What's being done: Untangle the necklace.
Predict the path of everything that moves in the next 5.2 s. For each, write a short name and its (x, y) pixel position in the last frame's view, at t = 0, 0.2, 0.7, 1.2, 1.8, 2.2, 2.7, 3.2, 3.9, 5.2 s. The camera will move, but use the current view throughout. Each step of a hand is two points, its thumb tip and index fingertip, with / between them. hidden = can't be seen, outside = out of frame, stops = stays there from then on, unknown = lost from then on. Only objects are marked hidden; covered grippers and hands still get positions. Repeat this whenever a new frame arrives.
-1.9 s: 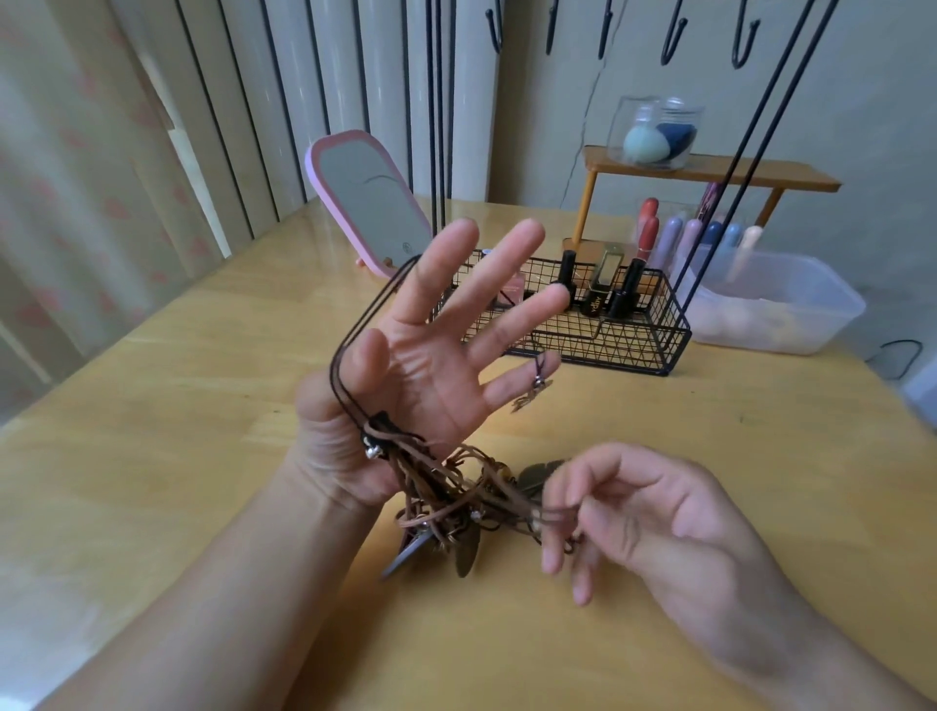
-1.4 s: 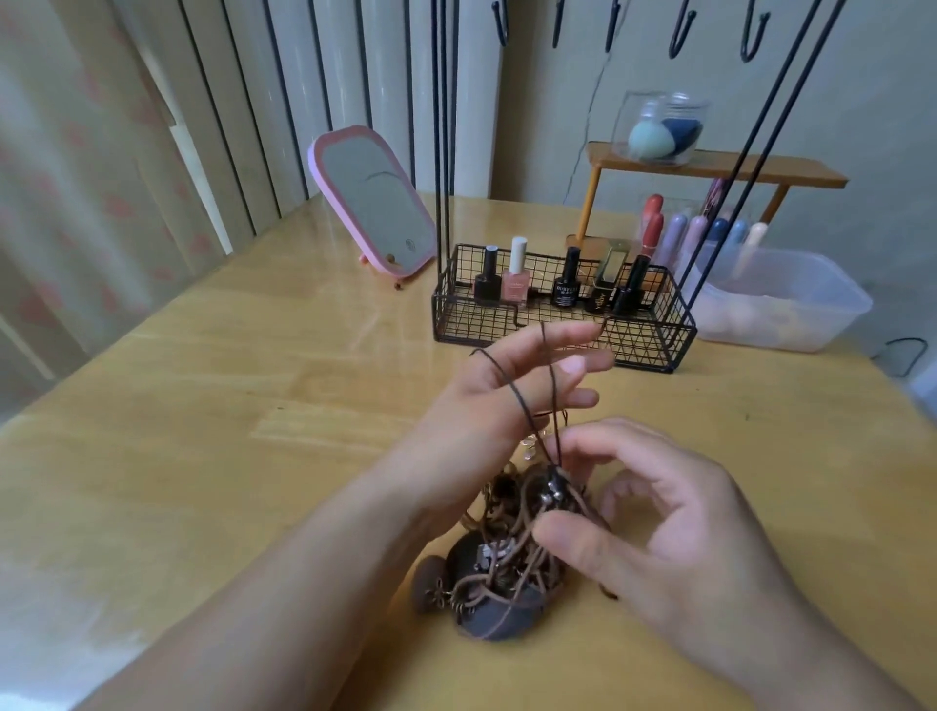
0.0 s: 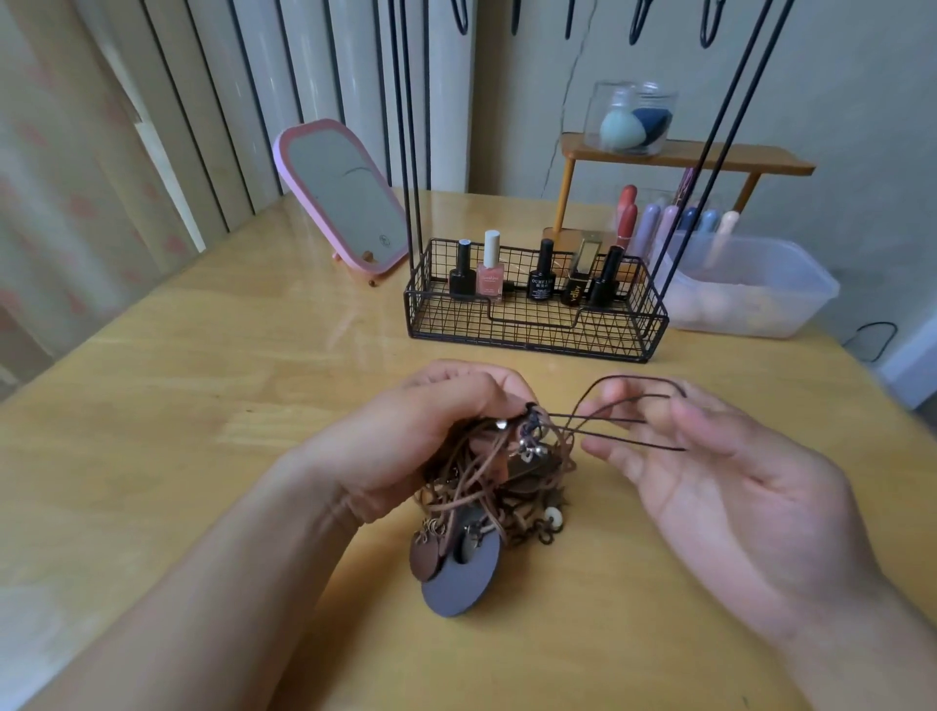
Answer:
tangled bunch of cord necklaces with pendants: (488, 495) (490, 499) (482, 491) (484, 478) (503, 489) (499, 495) (503, 499) (499, 489) (502, 494) (511, 506)
left hand: (518, 412)/(525, 440) (507, 419)/(523, 440) (504, 398)/(498, 429) (518, 370)/(529, 395) (547, 392)/(560, 416) (538, 382)/(546, 416) (548, 399)/(556, 423) (515, 382)/(538, 401) (531, 390)/(547, 415) (554, 430)/(573, 424)
right hand: (684, 421)/(621, 406) (729, 411)/(718, 432) (773, 362)/(759, 351) unknown

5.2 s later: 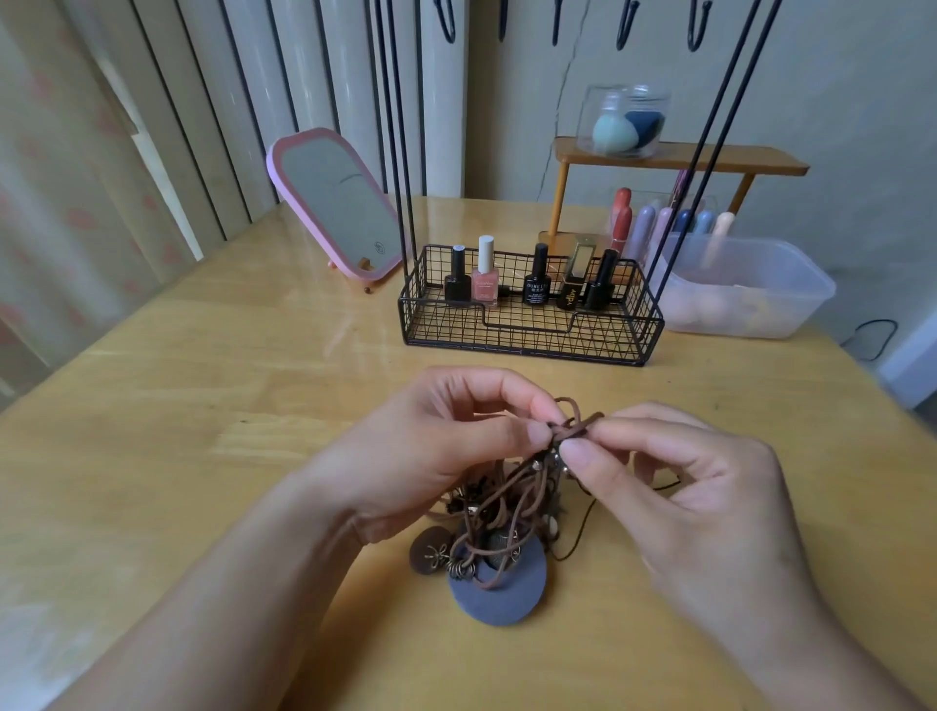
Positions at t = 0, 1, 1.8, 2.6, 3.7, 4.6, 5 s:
tangled bunch of cord necklaces with pendants: (504, 516) (499, 507) (530, 508) (546, 510) (552, 515) (541, 509) (542, 507)
left hand: (547, 438)/(565, 431) (485, 386)/(478, 366) (539, 432)/(541, 450) (554, 448)/(582, 425) (550, 445)/(564, 455) (560, 443)/(591, 440) (561, 431)/(604, 437)
right hand: (571, 448)/(563, 457) (697, 435)/(658, 471) (731, 364)/(758, 401) (597, 432)/(587, 434) (596, 453)/(578, 444) (604, 436)/(612, 405) (646, 430)/(632, 381)

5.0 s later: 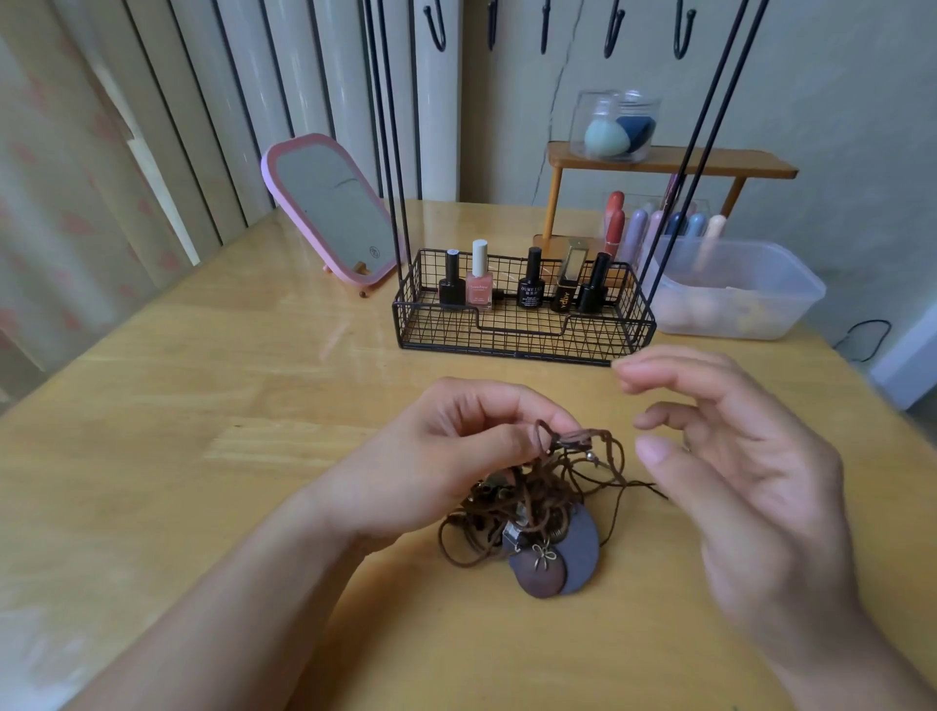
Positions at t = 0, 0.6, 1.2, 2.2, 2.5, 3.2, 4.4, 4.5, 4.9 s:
tangled bunch of cord necklaces with pendants: (533, 509) (501, 492) (465, 477) (516, 476) (470, 480) (481, 485) (476, 497) (471, 497) (460, 491)
left hand: (551, 433)/(593, 438) (482, 376)/(509, 379) (426, 353)/(445, 348) (522, 472)/(520, 445) (477, 397)/(474, 435) (498, 411)/(518, 428) (468, 373)/(478, 400) (455, 379)/(458, 394) (457, 355)/(454, 377)
right hand: (634, 431)/(619, 383) (755, 403)/(697, 339) (638, 429)/(650, 446) outside/(908, 432) (719, 446)/(761, 517) (553, 453)/(562, 418) (546, 488)/(543, 497) (572, 450)/(573, 490) (669, 387)/(643, 439)

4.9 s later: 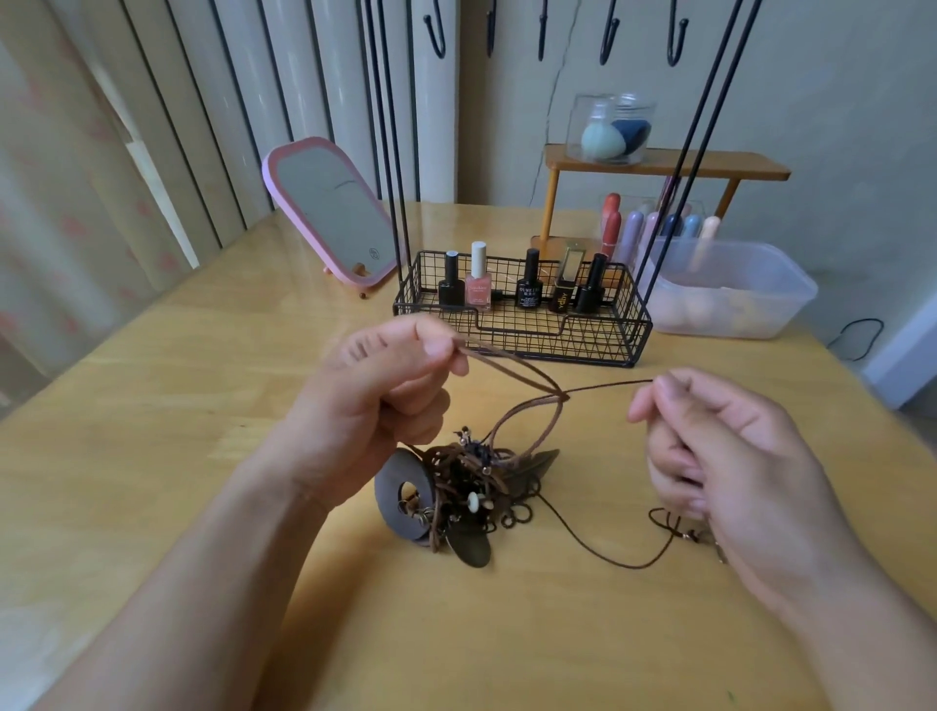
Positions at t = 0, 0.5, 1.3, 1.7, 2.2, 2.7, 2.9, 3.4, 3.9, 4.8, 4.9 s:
tangled bunch of cord necklaces with pendants: (463, 487) (463, 495) (453, 490) (471, 505) (464, 490) (479, 519) (479, 520) (474, 516) (475, 500) (487, 494) (488, 497)
left hand: (460, 354)/(456, 376) (360, 329)/(342, 341) (449, 424)/(436, 431) (491, 474)/(499, 469) (495, 414)/(494, 426) (541, 459)/(508, 462) (531, 460)/(508, 465) (538, 464)/(532, 456) (523, 418)/(537, 424) (541, 421)/(539, 401) (543, 427)/(537, 406)
right hand: (664, 385)/(640, 436) (626, 403)/(621, 450) (673, 386)/(631, 402) (745, 348)/(682, 384) (666, 417)/(617, 463) (521, 463)/(543, 443) (533, 440)/(534, 368) (577, 398)/(576, 421) (604, 403)/(608, 392) (566, 432)/(553, 428) (560, 438)/(550, 425)

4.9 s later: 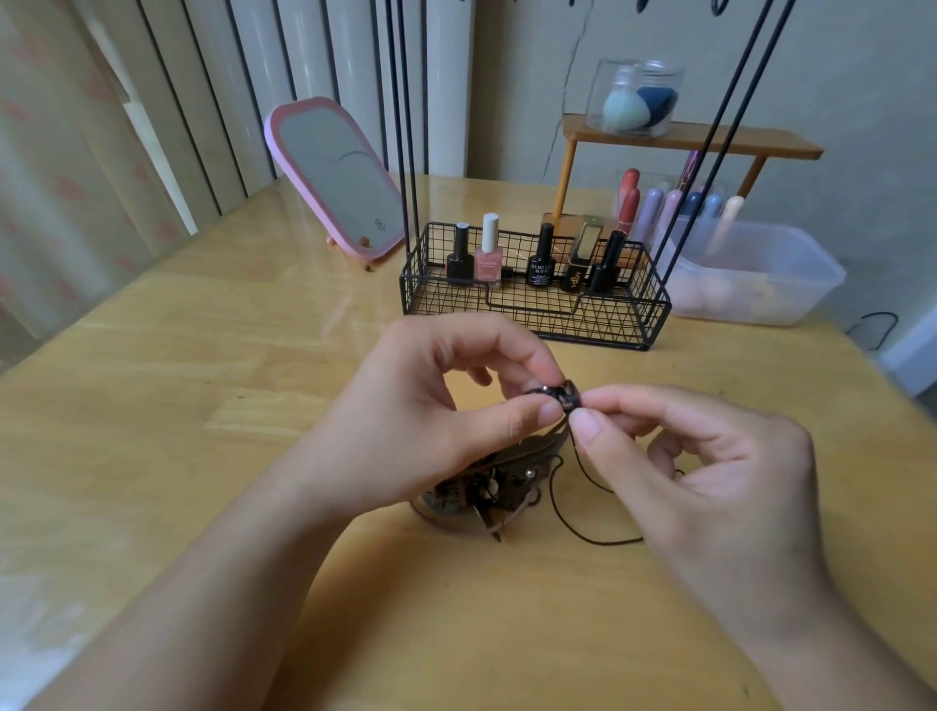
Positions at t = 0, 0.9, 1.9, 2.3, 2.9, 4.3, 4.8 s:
tangled bunch of cord necklaces with pendants: (501, 478) (519, 493) (513, 486) (506, 464) (520, 462) (561, 509) (527, 493)
left hand: (562, 406)/(556, 383) (591, 415)/(566, 400) (544, 388)/(548, 389) (489, 347)/(493, 363) (530, 350)/(543, 331) (604, 432)/(592, 402) (535, 340)/(533, 353)
right hand: (582, 417)/(571, 403) (601, 405)/(576, 400) (603, 401)/(584, 419) (616, 403)/(598, 418) (618, 402)/(589, 403) (634, 416)/(606, 422) (631, 423)/(622, 450)

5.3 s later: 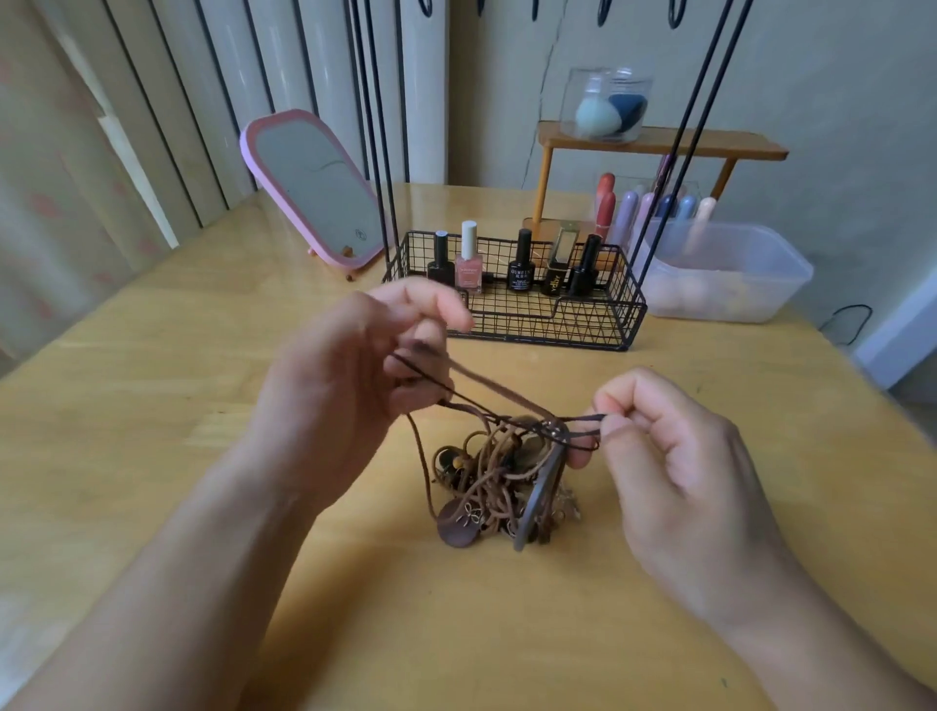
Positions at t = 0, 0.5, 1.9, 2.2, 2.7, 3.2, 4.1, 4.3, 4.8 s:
tangled bunch of cord necklaces with pendants: (501, 478) (500, 480) (467, 489) (458, 475) (475, 483) (489, 499) (499, 515) (500, 513) (513, 508)
left hand: (420, 343)/(460, 329) (505, 354)/(502, 395) (362, 259)/(372, 305) (370, 258)/(388, 304) (434, 281)/(459, 329) (534, 428)/(549, 293) (568, 419)/(547, 430) (552, 414)/(545, 435) (520, 378)/(465, 408)
right hand: (605, 417)/(598, 442) (604, 427)/(596, 455) (536, 454)/(528, 484) (462, 535)/(495, 525) (570, 410)/(585, 404) (548, 412)/(545, 422) (613, 386)/(594, 425) (616, 390)/(581, 435) (634, 370)/(613, 450)

